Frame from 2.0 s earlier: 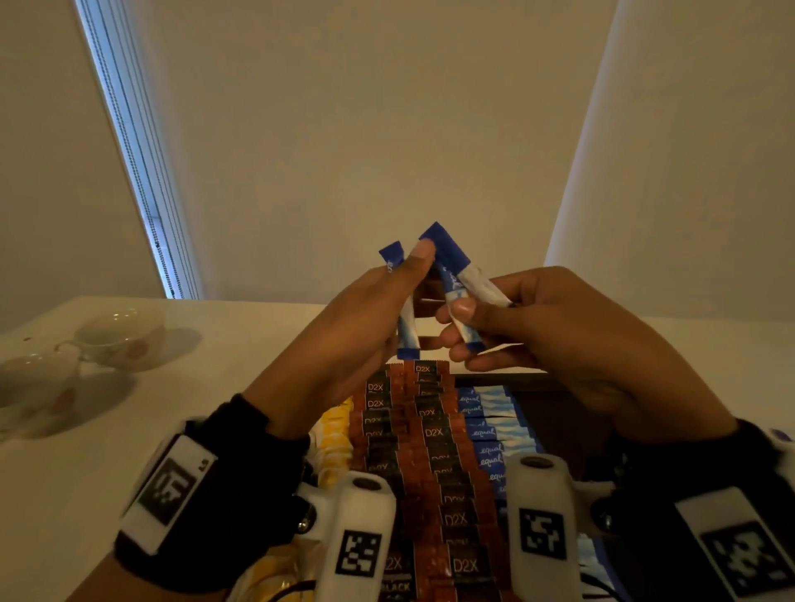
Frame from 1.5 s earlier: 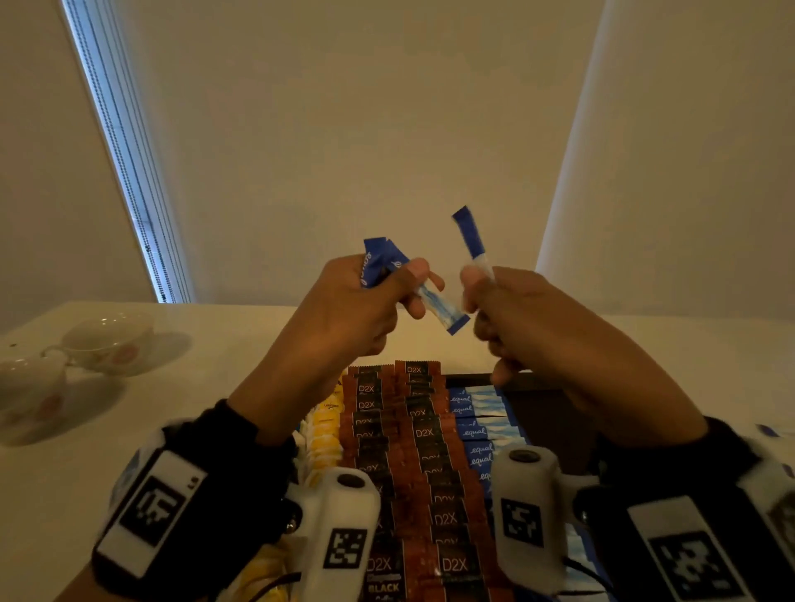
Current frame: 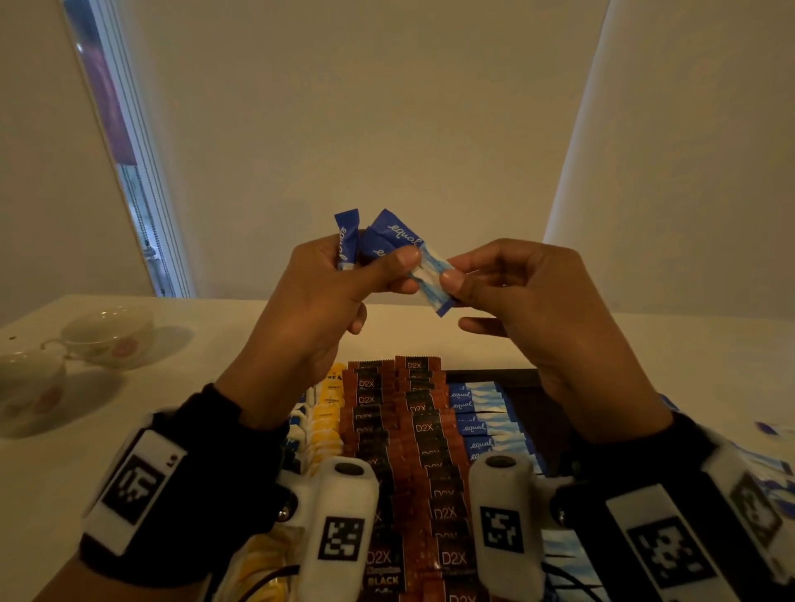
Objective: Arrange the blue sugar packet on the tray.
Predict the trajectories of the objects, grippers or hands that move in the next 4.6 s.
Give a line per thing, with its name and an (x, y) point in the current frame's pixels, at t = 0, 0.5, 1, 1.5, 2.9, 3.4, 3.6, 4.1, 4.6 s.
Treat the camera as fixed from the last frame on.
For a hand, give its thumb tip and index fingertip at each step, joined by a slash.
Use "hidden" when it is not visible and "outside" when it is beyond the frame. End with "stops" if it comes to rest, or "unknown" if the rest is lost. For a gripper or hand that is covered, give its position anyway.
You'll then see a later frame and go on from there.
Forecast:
pair of blue sugar packets: (412, 258) (409, 251) (407, 260) (524, 315) hidden hidden hidden hidden hidden
blue sugar packet: (348, 243) (333, 239) (332, 232) (358, 215) (411, 293) (495, 390) (468, 368) (465, 394) (485, 407)
left hand: (413, 248)/(405, 246) (396, 240)/(393, 237) (396, 240)/(394, 243) (395, 184)/(415, 228) (443, 246)/(449, 277) (520, 372)/(523, 376) (510, 320)/(521, 327) (487, 371)/(483, 375) (457, 372)/(452, 383)
right hand: (441, 268)/(445, 263) (444, 266)/(440, 272) (441, 268)/(439, 280) (570, 327)/(568, 346) (611, 556)/(597, 521) (498, 408)/(501, 368) (476, 394)/(462, 369) (469, 395)/(434, 423) (533, 427)/(517, 425)

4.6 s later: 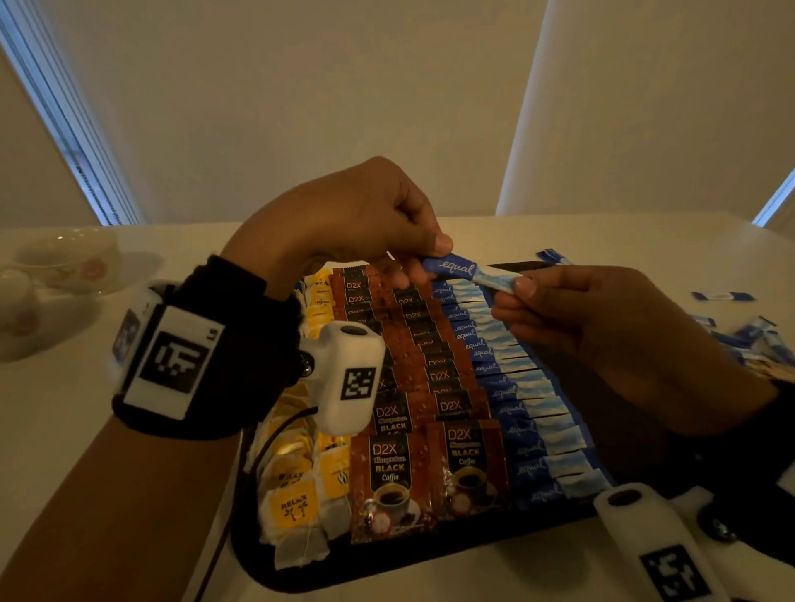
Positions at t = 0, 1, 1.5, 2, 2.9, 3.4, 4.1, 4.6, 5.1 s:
blue sugar packet: (476, 273) (472, 294) hidden hidden hidden hidden hidden hidden hidden
bunch of blue sugar packets: (739, 336) hidden hidden (685, 321) (678, 285) (622, 268) (533, 180) (404, 157) (435, 130)
left hand: (449, 243)/(445, 254) (465, 199)/(432, 181) (458, 204)/(431, 187) (471, 224)/(443, 202) (475, 213)/(445, 217) (462, 195)/(436, 214) (449, 185)/(433, 211) (365, 155)/(365, 173) (395, 128)/(399, 170)
right hand: (518, 284)/(504, 287) (509, 290)/(507, 295) (595, 250)/(590, 252) (679, 370)/(665, 303) (685, 293)/(697, 307) (600, 283)/(627, 284) (514, 191)/(528, 201) (391, 188)/(390, 201) (403, 169)/(415, 187)

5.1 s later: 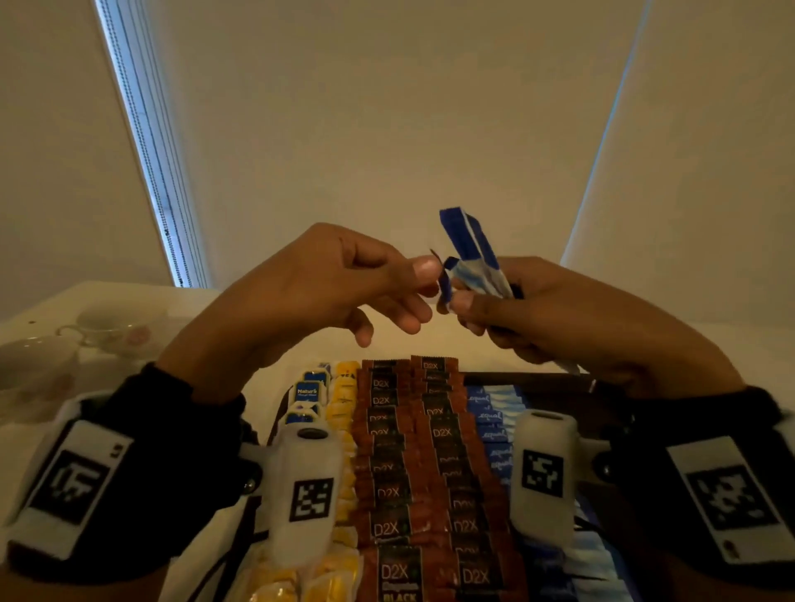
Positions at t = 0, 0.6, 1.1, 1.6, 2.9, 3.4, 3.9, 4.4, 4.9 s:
bunch of blue sugar packets: (482, 267) (545, 262) (607, 274) (668, 449) (514, 294) (535, 296) (550, 292) (523, 299) (521, 297)
blue sugar packet: (445, 283) (444, 312) (497, 311) (588, 496) hidden hidden hidden hidden hidden
blue sugar packet: hidden (515, 269) (577, 279) (660, 468) (477, 317) (480, 319) (447, 303) (456, 358) (448, 291)
left hand: (437, 259)/(441, 293) (429, 312)/(434, 308) (452, 304)/(461, 290) (450, 284)/(465, 265) (449, 301)/(465, 294) (445, 301)/(460, 275) (453, 294)/(460, 293) (487, 314)/(469, 309) (424, 269)/(423, 274)
right hand: (445, 292)/(456, 314) (489, 289)/(502, 310) (545, 307)/(557, 314) (635, 508)/(671, 513) (474, 285)/(451, 339) (490, 301)/(489, 348) (502, 280)/(489, 339) (466, 303)/(491, 347) (479, 298)/(463, 337)

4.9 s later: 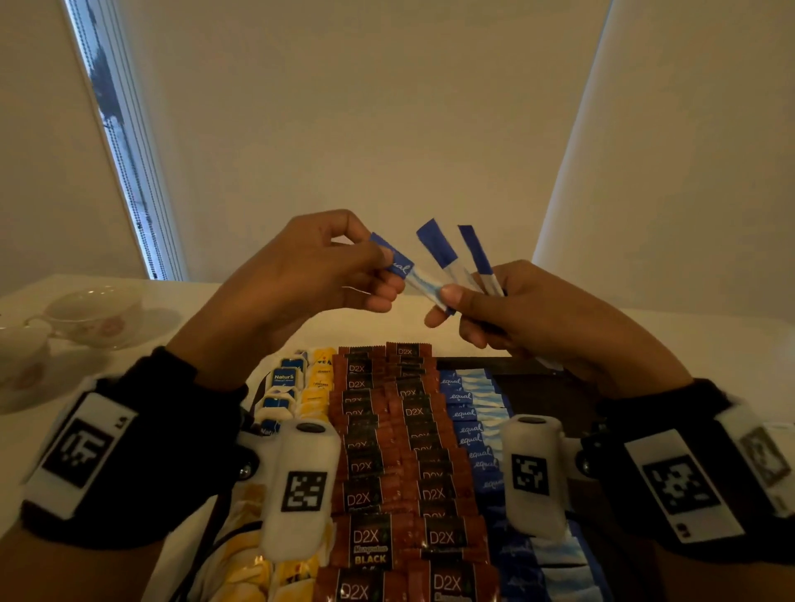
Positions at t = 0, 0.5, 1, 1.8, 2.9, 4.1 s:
bunch of blue sugar packets: (478, 278) (554, 263) (514, 332) (493, 306) (509, 310) (511, 355)
blue sugar packet: (411, 273) (470, 283) (474, 363) (459, 370) hidden hidden
blue sugar packet: hidden hidden hidden hidden (439, 352) (466, 371)
left hand: (389, 253)/(388, 257) (413, 273)/(417, 281) (397, 251)/(393, 252) (390, 246)/(388, 254) (454, 356)/(449, 357) (403, 293)/(397, 304)
right hand: (440, 279)/(426, 317) (514, 270)/(500, 294) (506, 354)/(509, 372) (466, 324)/(457, 346) (468, 332)/(474, 348) (488, 380)/(516, 384)

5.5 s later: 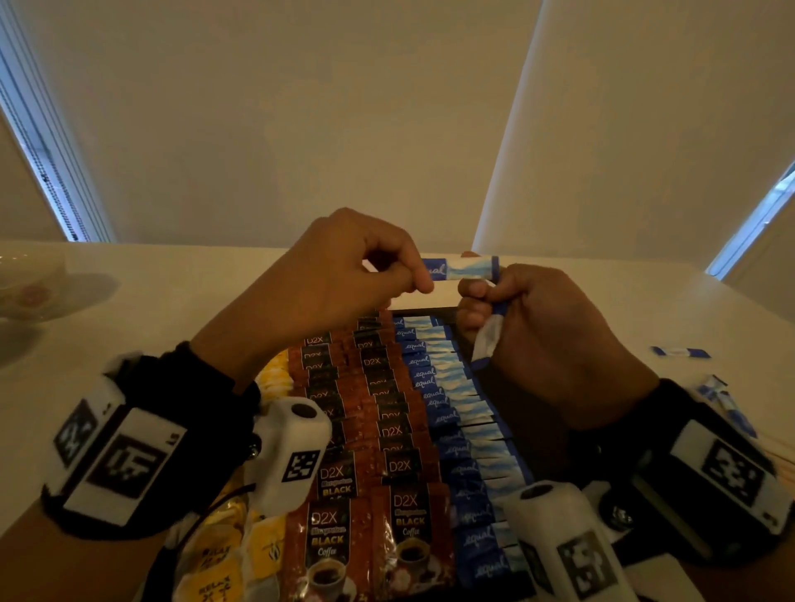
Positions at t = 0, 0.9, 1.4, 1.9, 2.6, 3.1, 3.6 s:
bunch of blue sugar packets: (466, 288) (423, 268) (415, 292) (436, 312) (439, 308) (437, 312) (450, 363)
left hand: (413, 264)/(437, 281) (434, 276)/(423, 291) (418, 278)/(406, 291) (422, 343)/(416, 347) (426, 313)/(426, 304) (420, 325)/(419, 333) (392, 256)/(390, 243)
right hand: (494, 297)/(489, 270) (430, 321)/(416, 336) (454, 333)/(460, 342) (463, 285)/(453, 278) (469, 279)/(467, 275) (470, 289)/(470, 292) (480, 359)/(487, 359)

